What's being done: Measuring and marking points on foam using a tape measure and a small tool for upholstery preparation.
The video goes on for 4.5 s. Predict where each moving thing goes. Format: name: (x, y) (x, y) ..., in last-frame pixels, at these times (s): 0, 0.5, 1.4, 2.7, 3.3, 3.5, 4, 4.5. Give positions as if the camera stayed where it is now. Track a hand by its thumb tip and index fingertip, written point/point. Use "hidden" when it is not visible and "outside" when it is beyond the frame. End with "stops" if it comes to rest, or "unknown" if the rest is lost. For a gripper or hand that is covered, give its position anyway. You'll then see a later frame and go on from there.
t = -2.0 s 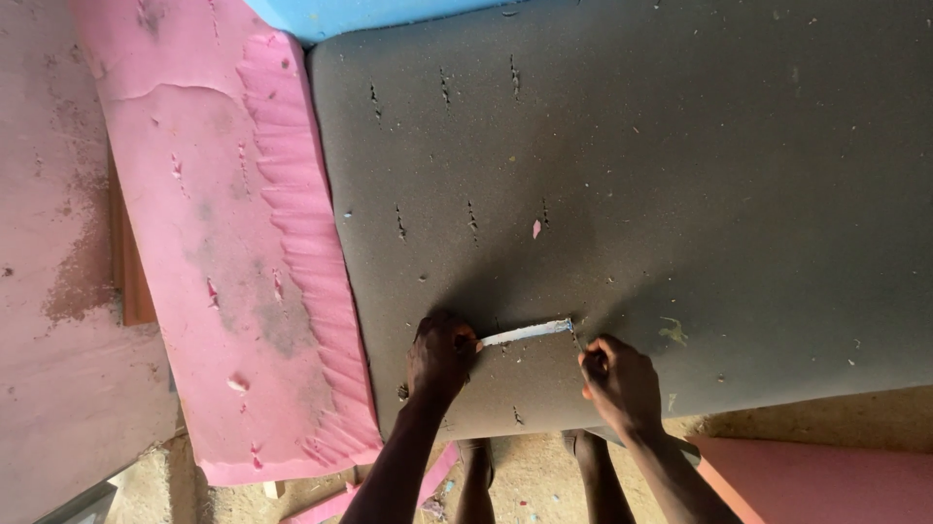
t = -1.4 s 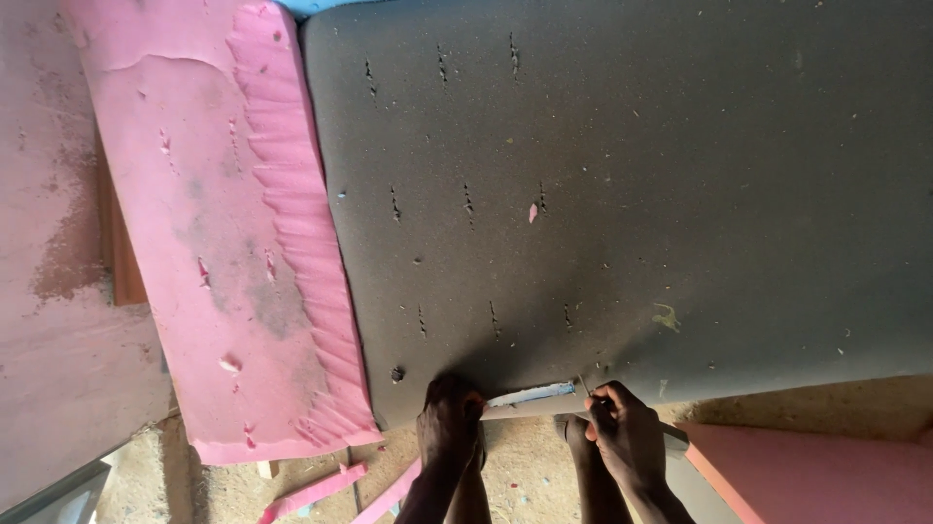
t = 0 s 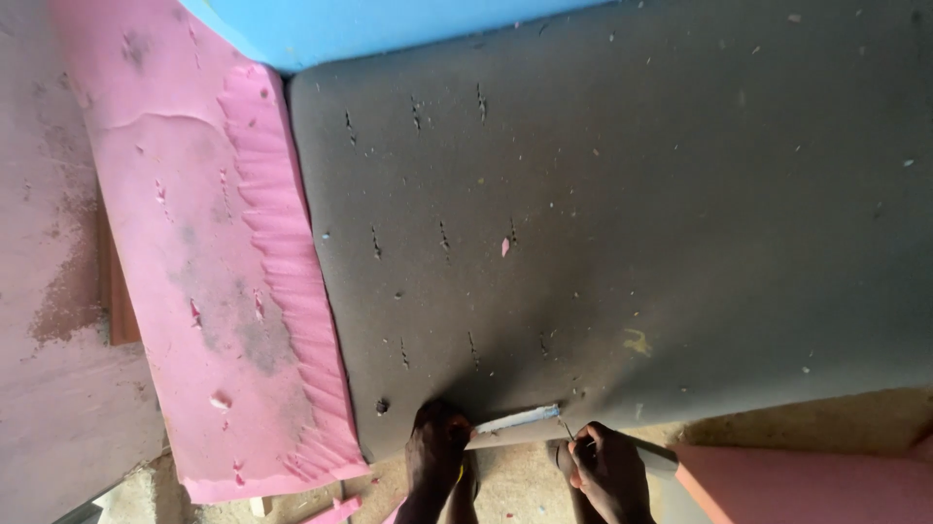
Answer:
yellow tape measure with white blade: (510, 421) (493, 171) (491, 85) (493, 74) (494, 74) (492, 75) (535, 207) (534, 214)
thin metal marking nail: (567, 431) (606, 262) (565, 84) (551, 61) (552, 67) (561, 104) (588, 185) (596, 203)
left hand: (471, 431)/(468, 437) (446, 180)/(451, 182) (446, 88)/(451, 94) (450, 85)/(448, 90) (451, 84)/(449, 87) (450, 83)/(449, 85) (492, 218)/(487, 226) (488, 223)/(490, 227)
right hand: (577, 437)/(575, 449) (631, 282)/(610, 279) (574, 99)/(568, 102) (555, 66)/(551, 69) (558, 75)/(551, 78) (566, 118)/(563, 122) (599, 198)/(592, 209) (612, 215)/(600, 221)

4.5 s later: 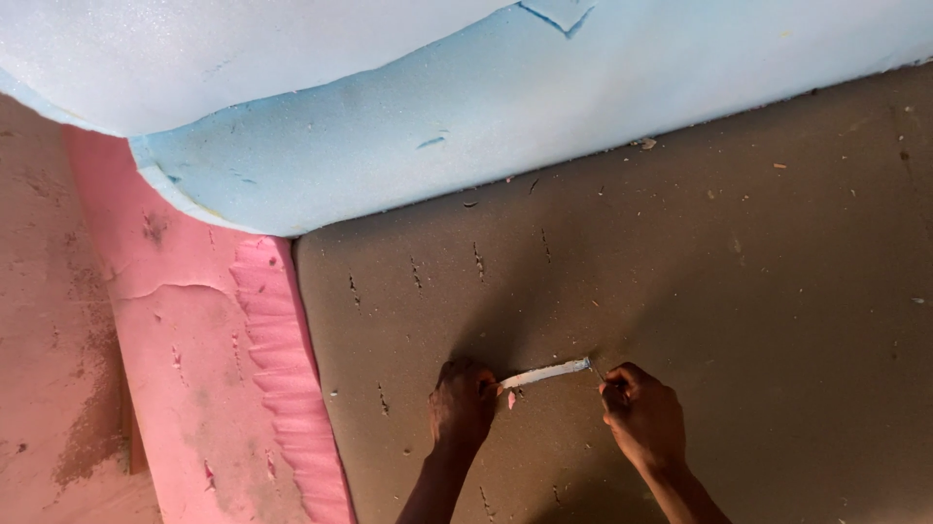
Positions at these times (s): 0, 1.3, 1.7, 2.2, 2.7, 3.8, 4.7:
yellow tape measure with white blade: (536, 376) (567, 463) (583, 501) (580, 495) (579, 496) outside outside
thin metal marking nail: (598, 374) (641, 458) (659, 514) (644, 502) outside outside outside
left hand: (491, 386)/(493, 391) (524, 474)/(522, 476) (533, 517)/(545, 523) (540, 508)/(534, 516) (536, 507)/(535, 514) outside outside
right hand: (614, 391)/(603, 393) (665, 482)/(647, 477) outside (658, 517)/(648, 509) outside outside outside

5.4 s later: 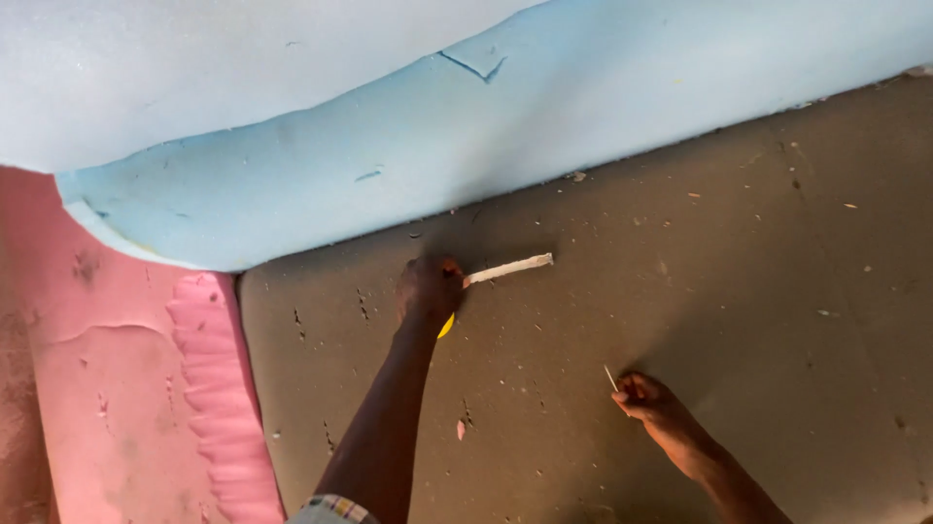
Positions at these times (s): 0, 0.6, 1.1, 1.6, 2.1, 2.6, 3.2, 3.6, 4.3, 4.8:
yellow tape measure with white blade: (501, 269) (506, 257) (506, 249) (508, 251) (507, 253) (534, 313) (559, 378) (559, 379) (559, 378) (612, 517)
thin metal marking nail: (611, 380) (606, 335) (561, 238) (563, 238) (563, 241) (606, 335) (625, 372) (621, 367) (631, 396) (683, 483)
left hand: (465, 279)/(463, 281) (464, 265)/(461, 273) (468, 265)/(466, 268) (470, 255)/(464, 260) (468, 260)/(464, 263) (479, 314)/(491, 323) (522, 393)/(519, 397) (521, 393)/(517, 396) (517, 392)/(517, 400) outside
right hand: (615, 397)/(638, 401) (617, 352)/(616, 363) (571, 246)/(564, 245) (571, 243)/(564, 246) (570, 247)/(567, 249) (619, 349)/(613, 358) (644, 385)/(629, 384) (633, 375)/(622, 381) (645, 411)/(639, 426) (698, 499)/(688, 503)

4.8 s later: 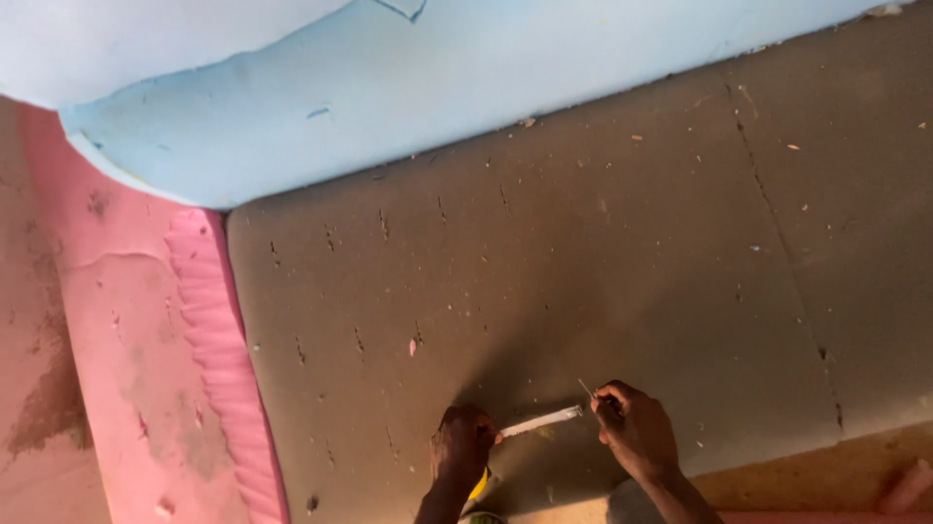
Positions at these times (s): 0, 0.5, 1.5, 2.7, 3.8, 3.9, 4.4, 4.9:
yellow tape measure with white blade: (532, 424) (529, 425) (537, 418) (563, 493) (561, 501) (566, 515) (575, 416) (533, 269)
thin metal marking nail: (588, 390) (591, 426) (593, 418) (626, 479) outside outside (718, 449) (685, 376)
left hand: (497, 438)/(493, 440) (490, 440)/(487, 443) (503, 432)/(495, 439) (513, 497)/(524, 509) (520, 510)/(523, 515) outside (539, 447)/(536, 454) (495, 286)/(490, 290)
right hand: (596, 402)/(591, 408) (603, 438)/(598, 438) (603, 429)/(596, 432) (636, 495)/(634, 493) outside outside (736, 466)/(730, 471) (708, 388)/(697, 388)

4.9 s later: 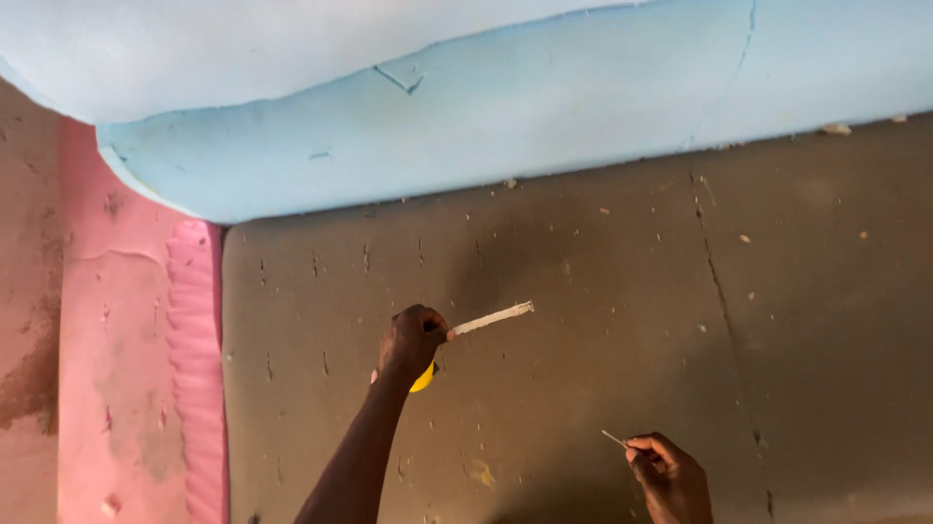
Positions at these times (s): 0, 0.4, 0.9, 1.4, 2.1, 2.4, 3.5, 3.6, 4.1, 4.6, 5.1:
yellow tape measure with white blade: (487, 320) (492, 247) (490, 238) (490, 237) (519, 338) (522, 339) (527, 392) (531, 423) (543, 456) stops
thin metal marking nail: (615, 440) (558, 331) (546, 256) (537, 240) (561, 312) (566, 325) (579, 374) (582, 394) (600, 459) (601, 459) (600, 480)
left hand: (450, 331)/(445, 334) (455, 250)/(458, 262) (453, 241)/(455, 245) (456, 240)/(456, 242) (484, 343)/(479, 347) (485, 348)/(478, 351) (491, 394)/(486, 391) (493, 423)/(494, 429) (509, 466)/(503, 475) stops
right hand: (633, 455)/(625, 453) (568, 339)/(566, 343) (552, 266)/(551, 263) (541, 244)/(539, 245) (572, 321)/(565, 326) (575, 331)/(569, 336) (589, 385)/(584, 390) (592, 404)/(586, 409) (614, 472)/(607, 470) (608, 468)/(604, 468) (608, 496)/(604, 503)

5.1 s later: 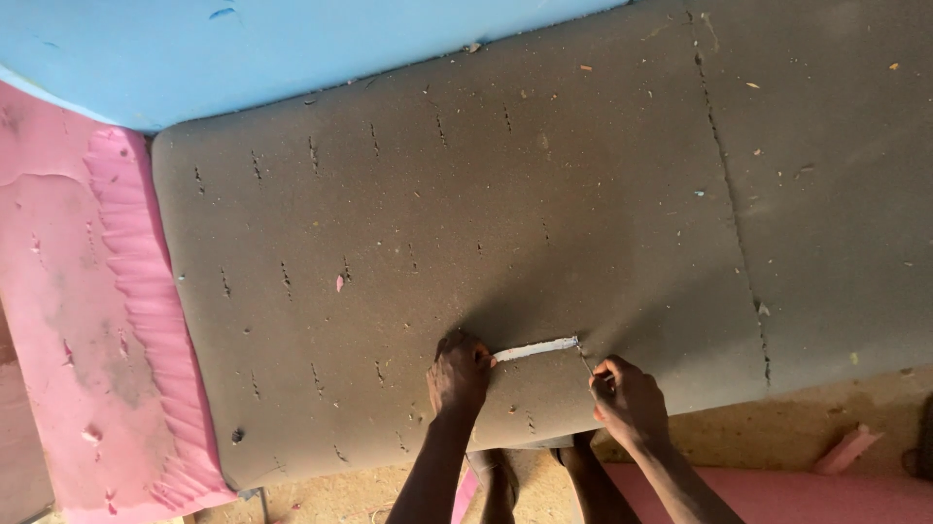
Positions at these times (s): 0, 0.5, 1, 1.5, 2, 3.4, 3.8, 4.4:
yellow tape measure with white blade: (528, 349) (547, 420) (549, 417) (553, 415) (540, 188) (521, 82) (526, 103) (568, 209)
thin metal marking nail: (586, 364) (600, 406) (603, 413) (620, 432) (637, 284) (578, 75) (596, 121) (629, 201)
left hand: (487, 360)/(485, 365) (507, 427)/(502, 431) (511, 426)/(505, 435) (509, 422)/(512, 431) (496, 200)/(496, 201) (479, 91)/(483, 102) (489, 112)/(484, 114) (528, 216)/(524, 221)
right hand: (595, 379)/(591, 386) (608, 421)/(604, 421) (610, 424)/(606, 423) (630, 449)/(623, 461) (648, 293)/(646, 299) (587, 83)/(581, 82) (611, 130)/(604, 127) (645, 212)/(633, 210)

